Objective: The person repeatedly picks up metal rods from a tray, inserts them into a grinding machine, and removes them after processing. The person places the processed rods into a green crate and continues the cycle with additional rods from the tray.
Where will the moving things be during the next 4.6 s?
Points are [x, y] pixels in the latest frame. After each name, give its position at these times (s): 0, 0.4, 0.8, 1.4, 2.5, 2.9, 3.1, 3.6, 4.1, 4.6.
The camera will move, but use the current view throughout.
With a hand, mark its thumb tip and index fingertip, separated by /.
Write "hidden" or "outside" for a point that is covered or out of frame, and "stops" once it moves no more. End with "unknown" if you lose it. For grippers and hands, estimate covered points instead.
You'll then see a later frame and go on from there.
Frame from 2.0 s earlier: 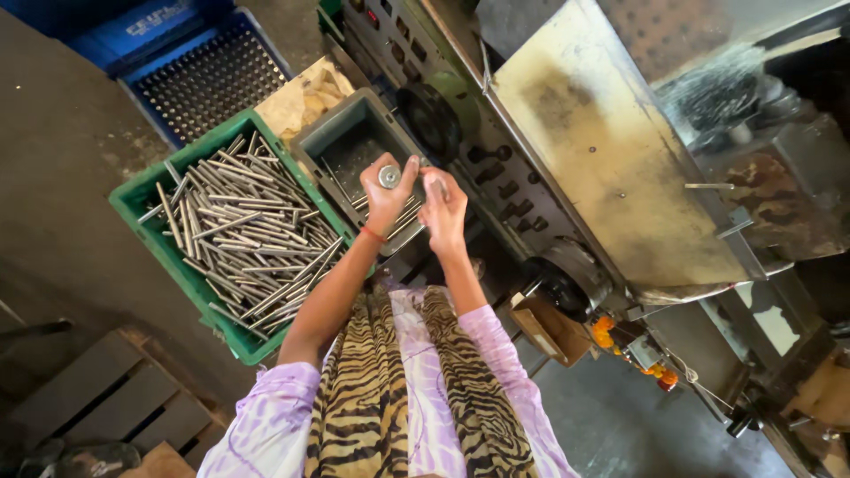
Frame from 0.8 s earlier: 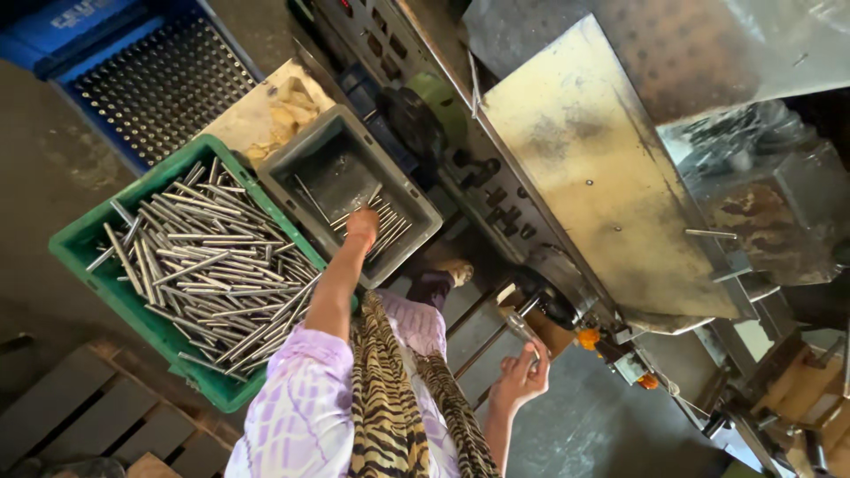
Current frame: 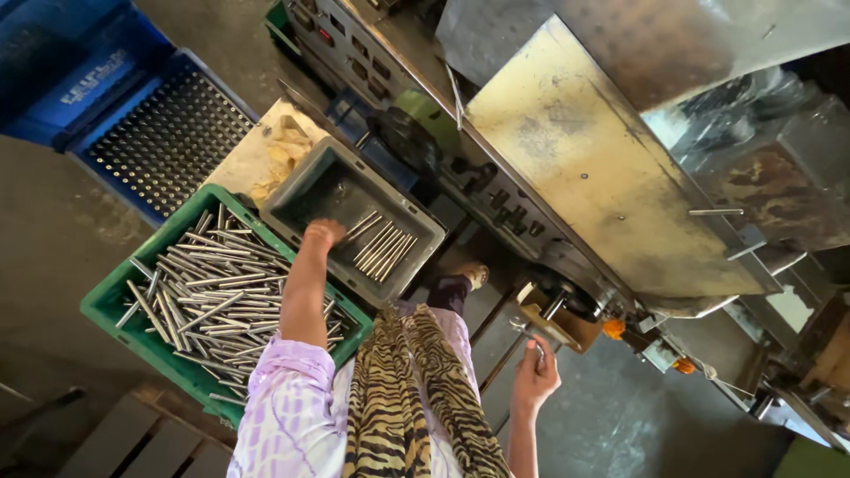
ring-shaped metal clamp: [519, 325] [524, 325] [504, 303] [485, 287] [507, 277] [501, 300] [508, 276] [539, 317] [564, 333] [568, 320]
steel rod: hidden hidden hidden hidden [483, 314] [475, 311] [471, 309] [530, 332] [527, 364] [560, 327]
small metal key wrench: [538, 349] [543, 350] [527, 329] [507, 305] [530, 300] [517, 296] [531, 303] [560, 345] [584, 382] [588, 363]
left hand: [350, 219]/[346, 216] [342, 207]/[340, 209] [391, 247]/[396, 229] [345, 324]/[342, 318] [514, 292]/[515, 270] [514, 327]/[518, 306] [530, 294]/[521, 285] [563, 349]/[557, 330] [585, 354]/[580, 340] [590, 341]/[582, 329]
right hand: [532, 344]/[534, 338] [536, 344]/[538, 338] [521, 322]/[522, 316] [503, 305]/[504, 297] [533, 306]/[532, 292] [531, 300]/[513, 308] [531, 303]/[536, 301] [557, 354]/[560, 332] [571, 394]/[587, 400] [585, 381]/[587, 387]

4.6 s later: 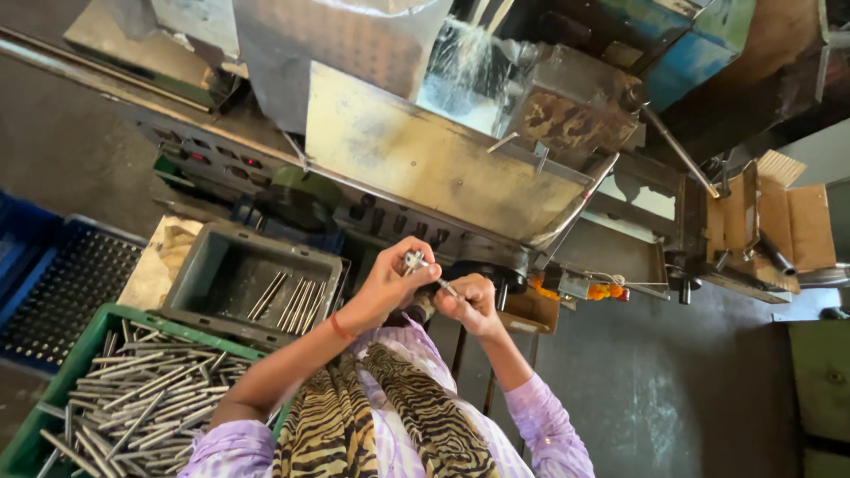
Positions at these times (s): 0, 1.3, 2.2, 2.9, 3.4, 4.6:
ring-shaped metal clamp: [414, 260] [451, 51] hidden [449, 40] [438, 31] hidden
ring-shaped metal clamp: hidden [440, 29] [452, 31] [448, 34] [432, 35] [350, 197]
steel rod: hidden [464, 41] [464, 55] [465, 55] [455, 46] [350, 201]
steel rod: [410, 268] [461, 83] [468, 81] [470, 58] [459, 46] [473, 24]
left hand: [436, 268]/[430, 263] [471, 41]/[465, 37] [475, 38]/[464, 33] [478, 40]/[457, 32] [466, 31]/[440, 24] [366, 193]/[346, 197]
right hand: [447, 300]/[465, 311] [697, 170]/[695, 190] [704, 174]/[697, 198] [707, 172]/[698, 196] [699, 179]/[693, 201] [510, 258]/[502, 255]

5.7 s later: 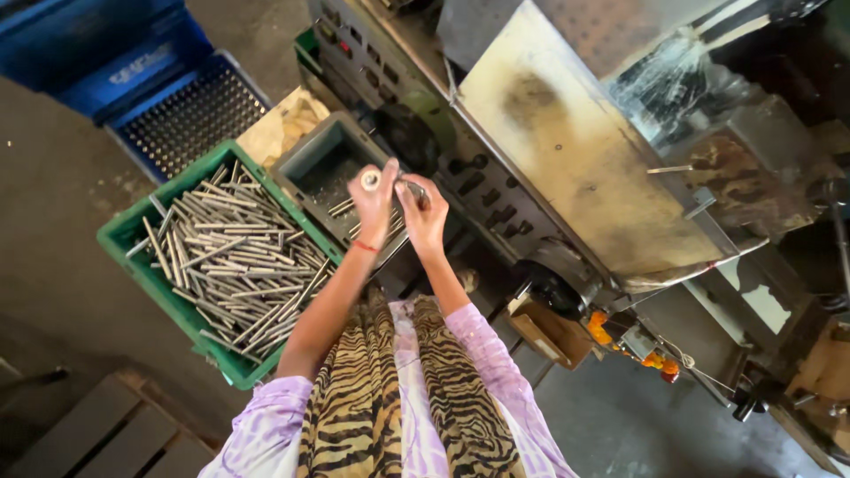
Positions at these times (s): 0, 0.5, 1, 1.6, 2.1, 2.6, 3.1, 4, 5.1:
ring-shaped metal clamp: [371, 179] [486, 171] [477, 223] [415, 219] [437, 235] [443, 206] [453, 200] [466, 227] [473, 206]
steel rod: [371, 181] [374, 193] [377, 203] stops
steel rod: hidden hidden hidden [395, 230] [404, 235] [415, 242] [424, 237] [457, 238] [444, 242]
small metal key wrench: [409, 185] [513, 195] [500, 242] [448, 232] [454, 239] [475, 229] [483, 218] [493, 251] [508, 237]
left hand: [395, 163]/[384, 187] [393, 235]/[394, 232] [327, 264]/[323, 263] [396, 233]/[394, 222] [443, 249]/[439, 226] [462, 219]/[457, 217] [470, 211]/[467, 209] [487, 246]/[483, 232] [490, 216]/[486, 219]
right hand: [406, 184]/[407, 176] [511, 196]/[511, 191] [497, 240]/[498, 237] [446, 233]/[445, 226] [470, 233]/[456, 238] [475, 226]/[480, 221] [480, 225]/[494, 215] [490, 259]/[498, 246] [513, 247]/[517, 244]

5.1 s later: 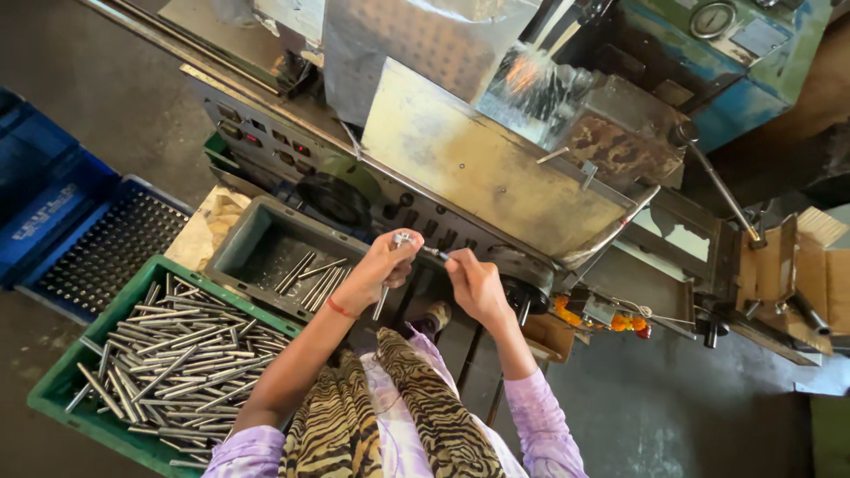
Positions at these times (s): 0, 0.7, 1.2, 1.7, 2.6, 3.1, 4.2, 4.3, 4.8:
ring-shaped metal clamp: [401, 239] [418, 244] [436, 245] [484, 203] hidden hidden [523, 52] [518, 53] [503, 51]
steel rod: hidden hidden hidden hidden [522, 62] [515, 68] [526, 71] [521, 73] [508, 73]
steel rod: [386, 280] [395, 282] [421, 286] [475, 216] [522, 99] [516, 102] [540, 70] [536, 71] [522, 68]
long metal lever: [724, 191] [724, 191] [724, 191] [724, 191] [714, 193] [715, 185] [724, 168] [727, 167] [728, 160]
small metal key wrench: [441, 255] [450, 265] [473, 271] [505, 237] hidden hidden hidden hidden hidden
left hand: [419, 243]/[417, 246] [435, 254]/[433, 259] [457, 253]/[451, 250] [501, 214]/[494, 213] [529, 60]/[522, 59] [517, 68]/[509, 62] [540, 60]/[521, 52] [537, 60]/[517, 53] [521, 54]/[500, 51]
right hand: [448, 262]/[451, 259] [445, 273]/[446, 272] [472, 280]/[500, 280] [510, 241]/[524, 256] [744, 217]/[735, 242] [747, 219]/[736, 241] stops

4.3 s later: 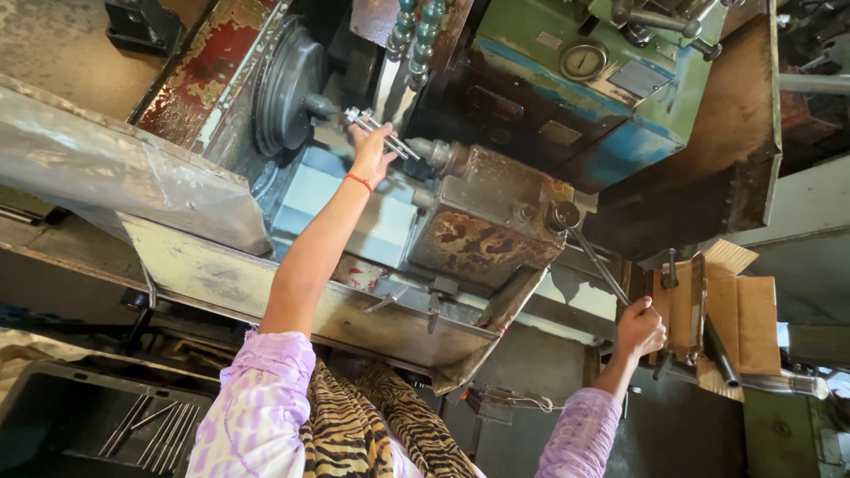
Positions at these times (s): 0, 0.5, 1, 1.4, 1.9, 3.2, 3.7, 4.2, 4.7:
ring-shaped metal clamp: [349, 118] [333, 123] [328, 121] [329, 119] [312, 197] outside [82, 450] [226, 453] outside
ring-shaped metal clamp: [365, 118] [346, 116] [341, 114] [343, 113] [327, 125] hidden hidden hidden hidden
steel rod: [379, 137] [362, 137] [360, 131] [361, 130] [326, 232] outside [158, 455] hidden hidden
steel rod: [392, 137] [374, 134] [373, 128] [375, 127] [363, 140] hidden hidden hidden hidden
long metal lever: [606, 271] [603, 270] [599, 272] [606, 277] [610, 291] stops
small metal key wrench: hidden hidden hidden hidden hidden [101, 446] [160, 418] [279, 433] [215, 471]
left hand: [392, 122]/[370, 111] [372, 116]/[349, 110] [369, 110]/[342, 105] [369, 108]/[344, 104] [337, 201]/[331, 223] [73, 453]/[82, 477] [169, 438]/[169, 440] outside outside
right hand: [650, 291]/[640, 308] [651, 291]/[641, 307] [636, 301]/[634, 316] [624, 327]/[646, 319] [504, 413]/[493, 415] [112, 443]/[104, 445] [158, 425]/[161, 414] [271, 435]/[276, 423] [206, 476]/[210, 461]

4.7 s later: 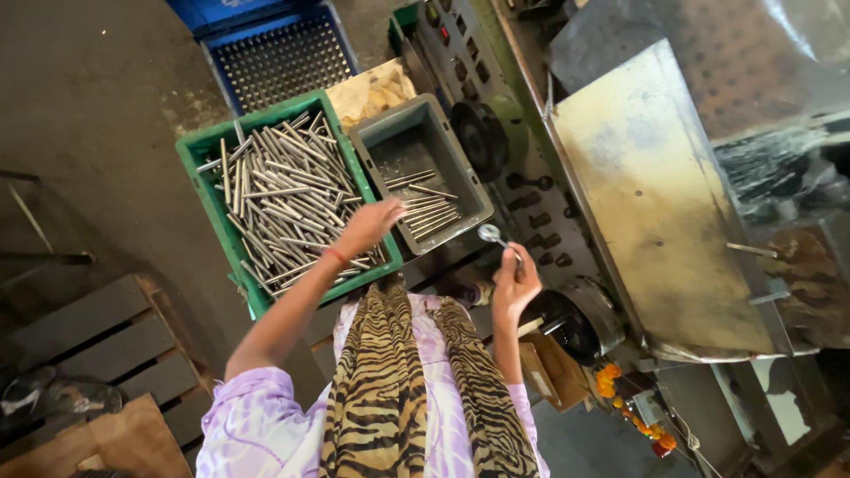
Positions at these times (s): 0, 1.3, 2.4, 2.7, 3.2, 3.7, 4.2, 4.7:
ring-shaped metal clamp: [489, 232] [516, 218] [532, 248] [524, 249] [415, 185] [468, 159] [720, 172] hidden
steel rod: [394, 208] [508, 224] [493, 275] [490, 274] [409, 218] [458, 194] [675, 204] [729, 175]
small metal key wrench: [511, 252] [533, 248] [553, 292] [539, 294] [516, 309] [597, 289] hidden hidden
left hand: [405, 212]/[404, 204] [535, 239]/[530, 229] [552, 264]/[541, 259] [542, 264]/[535, 260] [414, 181]/[406, 198] [470, 148]/[457, 168] [724, 176]/[719, 175] [780, 143]/[753, 129]
right hand: [509, 250]/[510, 244] [537, 253]/[541, 250] [544, 297]/[546, 318] [529, 300]/[532, 319] [508, 296]/[516, 316] [590, 278]/[595, 299] [809, 339]/[800, 358] outside

